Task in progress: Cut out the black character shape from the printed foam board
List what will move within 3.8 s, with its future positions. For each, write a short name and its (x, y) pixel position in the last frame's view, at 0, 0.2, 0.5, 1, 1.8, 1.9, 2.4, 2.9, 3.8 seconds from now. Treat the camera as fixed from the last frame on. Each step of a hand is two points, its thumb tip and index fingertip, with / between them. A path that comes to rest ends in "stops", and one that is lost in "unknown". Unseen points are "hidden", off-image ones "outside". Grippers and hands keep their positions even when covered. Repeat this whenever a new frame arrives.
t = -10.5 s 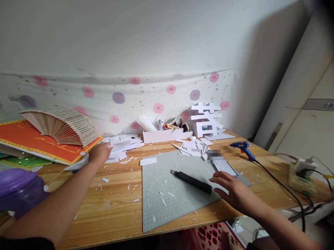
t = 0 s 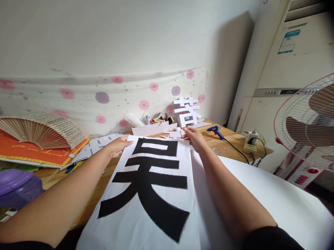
paper sheet printed with a black character: (147, 186) (146, 185) (155, 175) (161, 178) (179, 177) (181, 185) (188, 185) (205, 182) (170, 182)
large white foam board: (256, 198) (256, 198) (256, 198) (247, 197) (254, 193) (257, 196) (255, 199) (266, 202) (260, 203)
right hand: (181, 130)/(180, 132) (179, 144)/(178, 140) (186, 136)/(181, 134) (188, 139)/(187, 140) (203, 141)/(205, 145) (207, 145)/(211, 148) (210, 149)/(218, 157) (228, 154)/(234, 163) (192, 143)/(194, 145)

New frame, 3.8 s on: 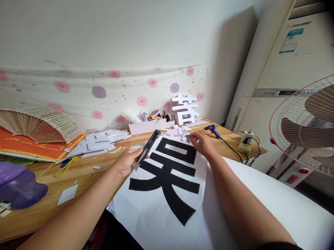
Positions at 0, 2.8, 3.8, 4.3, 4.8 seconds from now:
black utility knife: (148, 148) (195, 184) (194, 184) (201, 164) (210, 142)
paper sheet printed with a black character: (164, 179) (159, 164) (160, 162) (159, 162) (157, 162)
large white foam board: (248, 201) (232, 206) (241, 211) (236, 213) (231, 208)
left hand: (146, 146)/(148, 154) (142, 143)/(138, 142) stops
right hand: (187, 141)/(190, 144) (182, 191)/(187, 192) (182, 195)/(188, 192) (192, 175)/(196, 172) (202, 151)/(205, 149)

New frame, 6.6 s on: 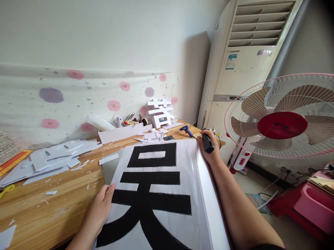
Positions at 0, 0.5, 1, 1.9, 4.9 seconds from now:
black utility knife: (207, 142) (207, 141) (211, 143) (247, 138) (163, 155)
paper sheet printed with a black character: (150, 194) (150, 194) (152, 196) hidden (128, 174)
large white foam board: (211, 198) (211, 196) (214, 199) (227, 197) hidden
left hand: (113, 182)/(113, 192) (111, 184)/(112, 194) (109, 197)/(109, 199) unknown
right hand: (198, 137)/(200, 134) (196, 135)/(198, 132) (197, 136)/(201, 133) (229, 131)/(241, 126) (157, 156)/(159, 149)

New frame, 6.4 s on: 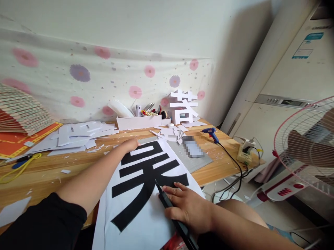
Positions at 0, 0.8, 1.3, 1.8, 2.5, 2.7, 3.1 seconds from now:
black utility knife: (175, 217) (176, 209) (185, 207) (183, 196) (176, 207) (175, 206) (179, 191)
paper sheet printed with a black character: (145, 182) (149, 183) (152, 182) (154, 176) (149, 179) (148, 177) (147, 174)
smaller white foam board piece: (100, 222) (108, 205) (109, 203) (119, 215) (109, 215) (107, 213) (109, 197)
right hand: (172, 229)/(164, 214) (172, 218)/(172, 215) (181, 214)/(180, 213) (175, 197)/(173, 197) (171, 200)/(167, 200) (165, 216)/(165, 204) (169, 203)/(169, 185)

